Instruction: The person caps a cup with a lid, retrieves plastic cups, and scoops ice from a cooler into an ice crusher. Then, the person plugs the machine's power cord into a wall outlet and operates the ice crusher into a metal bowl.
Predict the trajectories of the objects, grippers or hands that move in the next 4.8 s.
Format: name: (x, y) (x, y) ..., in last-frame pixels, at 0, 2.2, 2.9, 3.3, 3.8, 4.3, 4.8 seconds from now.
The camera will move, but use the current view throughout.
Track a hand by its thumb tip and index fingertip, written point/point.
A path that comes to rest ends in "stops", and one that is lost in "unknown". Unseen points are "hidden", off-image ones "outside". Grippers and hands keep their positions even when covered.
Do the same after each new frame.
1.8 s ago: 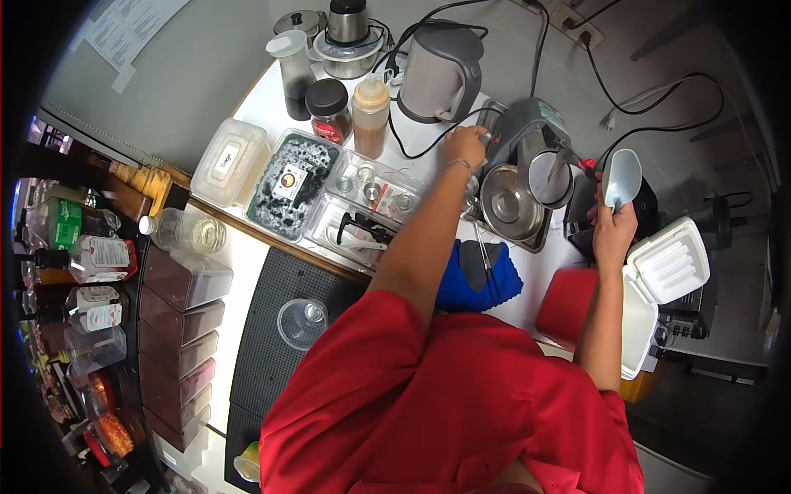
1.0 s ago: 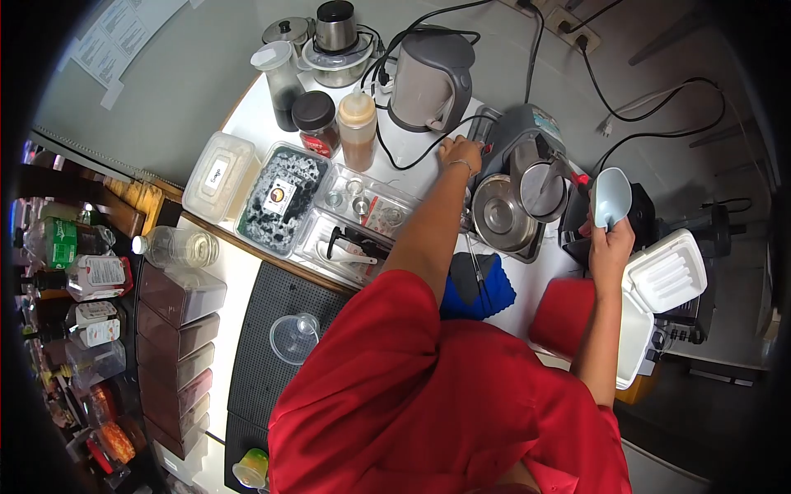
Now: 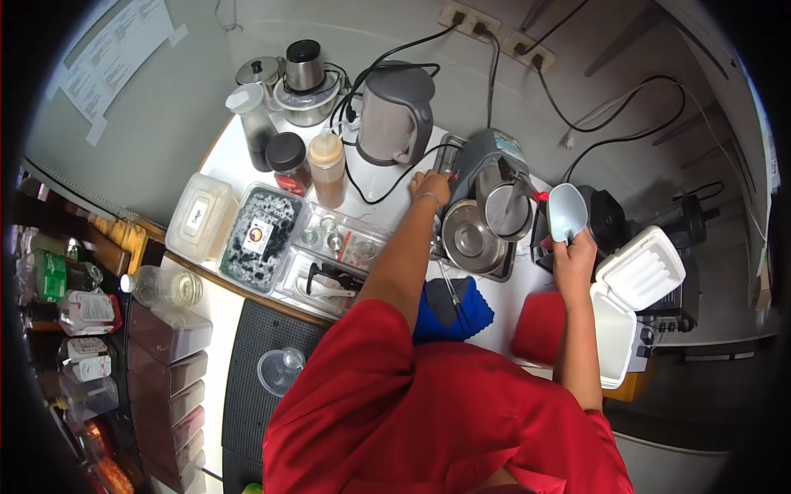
light blue plastic scoop: (566, 215) hidden (541, 233) (514, 239) (557, 243) (567, 250) (552, 252)
black power cord: (370, 203) hidden (315, 64) (254, 115) (263, 148) (282, 204) (361, 215)
ice crusher press lid with red and black handle: (510, 209) (510, 209) (510, 209) (510, 209) (510, 209) (515, 226) (521, 221)

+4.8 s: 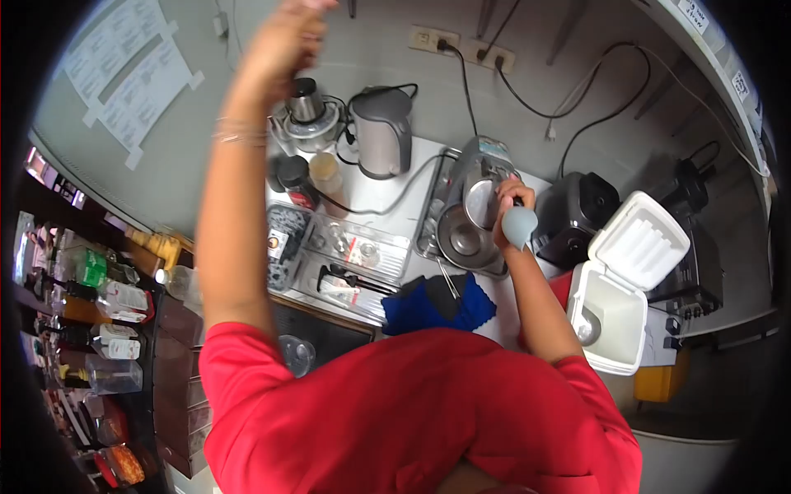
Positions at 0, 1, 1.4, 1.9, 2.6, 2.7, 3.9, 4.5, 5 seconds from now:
black power cord: (340, 206) (397, 216) (392, 207) (411, 174) (373, 214) stops
left hand: (313, 4)/(324, 7) (415, 52)/(406, 54) (420, 47)/(411, 48) (423, 43)/(419, 42) (444, 186)/(448, 184) (442, 185)/(445, 182) (429, 191)/(436, 181) (442, 188)/(450, 181) (434, 190)/(443, 177)

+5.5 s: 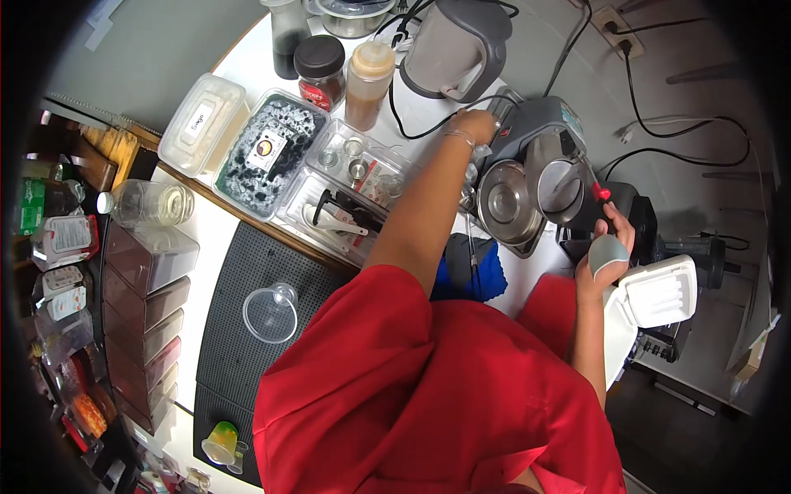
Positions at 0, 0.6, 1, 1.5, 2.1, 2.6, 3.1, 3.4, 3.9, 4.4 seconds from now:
light blue plastic scoop: (607, 257) (572, 293) (471, 273) (494, 279) (656, 237) (652, 203) (670, 185) (683, 173) (682, 180) (669, 133)
long metal coil whisk: (471, 247) (471, 247) (474, 246) (559, 227) (691, 194) (711, 163) (722, 145) (728, 140) (728, 147) (697, 78)
ice crusher press lid with red and black handle: (561, 189) (561, 189) (561, 189) (561, 189) (561, 189) (561, 188) (564, 188) (569, 184) (573, 191) (577, 184)
left hand: (478, 133)/(489, 125) (486, 170)/(485, 168) (474, 255)/(470, 241) (447, 286)/(448, 274) (490, 225)/(467, 197) (482, 229)/(469, 209) (483, 227)/(469, 199) (488, 235)/(463, 204) (488, 244)/(480, 211) (485, 251)/(485, 218)
right hand: (600, 220)/(607, 207) (560, 277)/(572, 264) (484, 287)/(489, 276) (502, 296)/(510, 284) (621, 250)/(630, 224) (634, 201)/(642, 198) (645, 182)/(650, 177) (651, 171)/(650, 175) (655, 173)/(652, 187) (662, 150)/(671, 142)

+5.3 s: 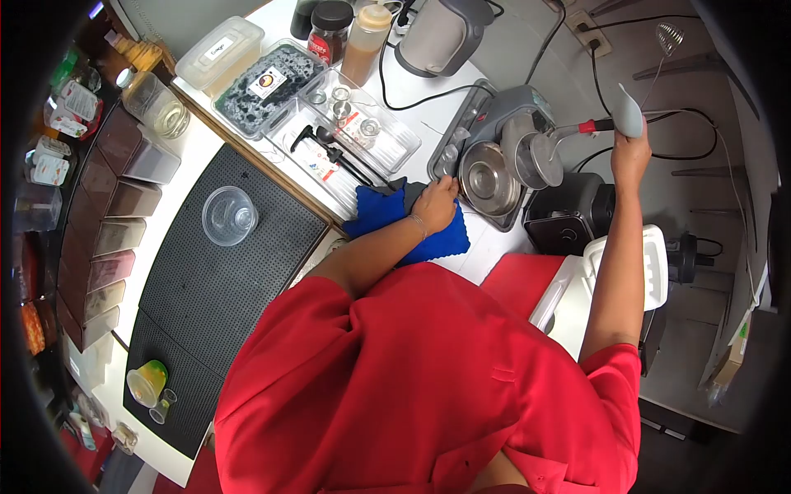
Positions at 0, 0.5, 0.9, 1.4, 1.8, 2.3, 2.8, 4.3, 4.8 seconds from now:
light blue plastic scoop: (628, 114) (630, 110) (631, 128) (600, 191) (601, 194) (600, 198) (600, 198) (584, 187) (583, 183)
long metal coil whisk: (658, 72) (662, 70) (668, 89) (658, 155) (653, 156) (654, 157) (653, 156) (596, 120) (599, 120)
left hand: (453, 203)/(455, 184) (458, 192)/(456, 186) (460, 196)/(458, 185) (455, 185)/(460, 171) (467, 133)/(474, 122) (469, 131)/(479, 119) (474, 130)/(480, 119) (306, 351)/(304, 335) (292, 388)/(281, 382)
right hand: (620, 121)/(629, 116) (616, 113)/(627, 112) (616, 127)/(628, 128) (583, 178)/(593, 186) (582, 182)/(591, 190) (580, 183)/(589, 187) (579, 184)/(588, 187) (596, 205)/(608, 187) (585, 182)/(596, 162)

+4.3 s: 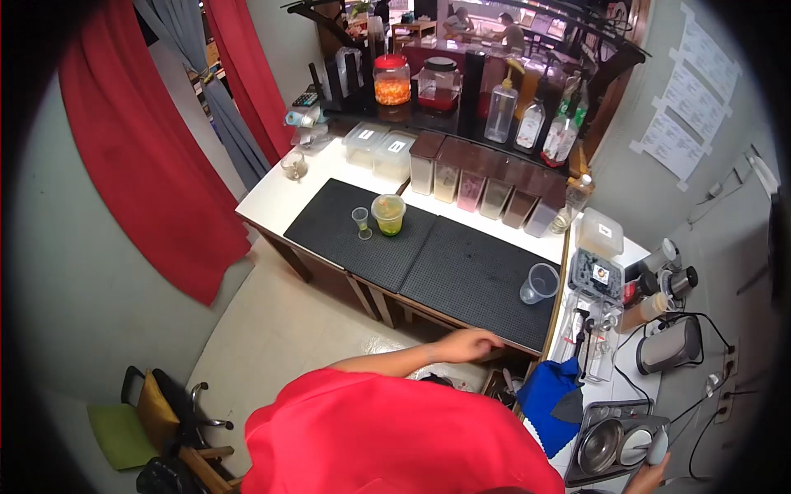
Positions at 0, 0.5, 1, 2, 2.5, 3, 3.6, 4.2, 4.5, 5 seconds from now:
light blue plastic scoop: (658, 447) (656, 451) (655, 455) (655, 449) (700, 434) (698, 466) (602, 464) (587, 460) (587, 474) (569, 407)
long metal coil whisk: (693, 406) (693, 414) (692, 422) (698, 415) (727, 402) hidden (609, 431) (597, 438) (591, 441) (580, 445)
left hand: (488, 350)/(499, 346) (441, 345)/(447, 335) (448, 287)/(449, 265) (441, 286)/(449, 266) (440, 286)/(447, 267) (582, 305)/(590, 283) (609, 405)/(619, 403) (550, 381)/(554, 378) (545, 380)/(550, 376) (543, 382)/(548, 381)
right hand: (654, 461)/(666, 458) (651, 465)/(667, 457) (649, 461)/(660, 458) (652, 462)/(661, 457) (690, 450)/(700, 445) (682, 469)/(685, 467) (580, 454)/(574, 455) (574, 456)/(566, 463) (572, 468)/(572, 476) (552, 426)/(558, 424)

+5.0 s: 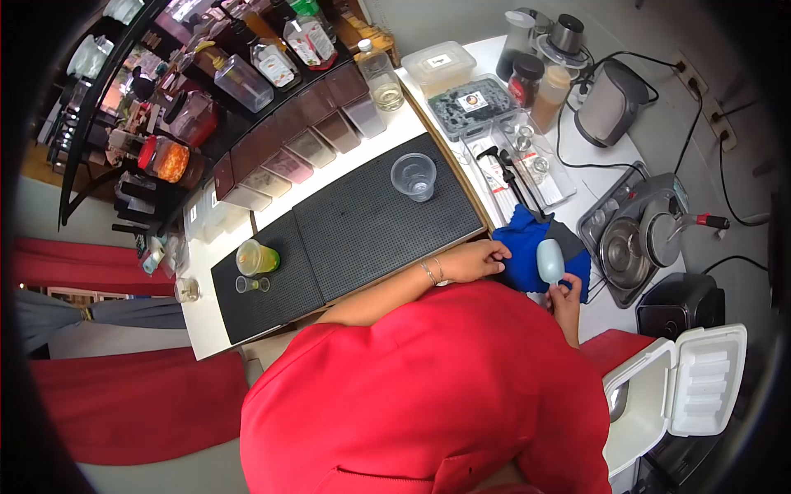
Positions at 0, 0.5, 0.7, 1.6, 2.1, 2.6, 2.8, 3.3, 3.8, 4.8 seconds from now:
light blue plastic scoop: (550, 263) (568, 291) (591, 311) (627, 302) (625, 302) (624, 304) (625, 303) (629, 299) hidden hidden
black power cord: (564, 163) (564, 163) (564, 163) (564, 163) (568, 169) (533, 87) (512, 66) (492, 82) (488, 78) (471, 132)
left hand: (500, 267)/(507, 257) (507, 261)/(516, 252) (510, 262)/(519, 254) (636, 110)/(638, 89) (659, 61)/(653, 64) outside outside (394, 20)/(388, 12) (388, 30)/(387, 22) (318, 65)/(323, 61)
right hand: (554, 286)/(560, 277) (554, 317)/(568, 306) (563, 328)/(582, 324) (592, 307)/(615, 313) (597, 308)/(614, 317) (598, 314)/(613, 323) (591, 315)/(607, 322) (588, 235)/(590, 226) (506, 107)/(505, 86) (489, 150)/(490, 147)

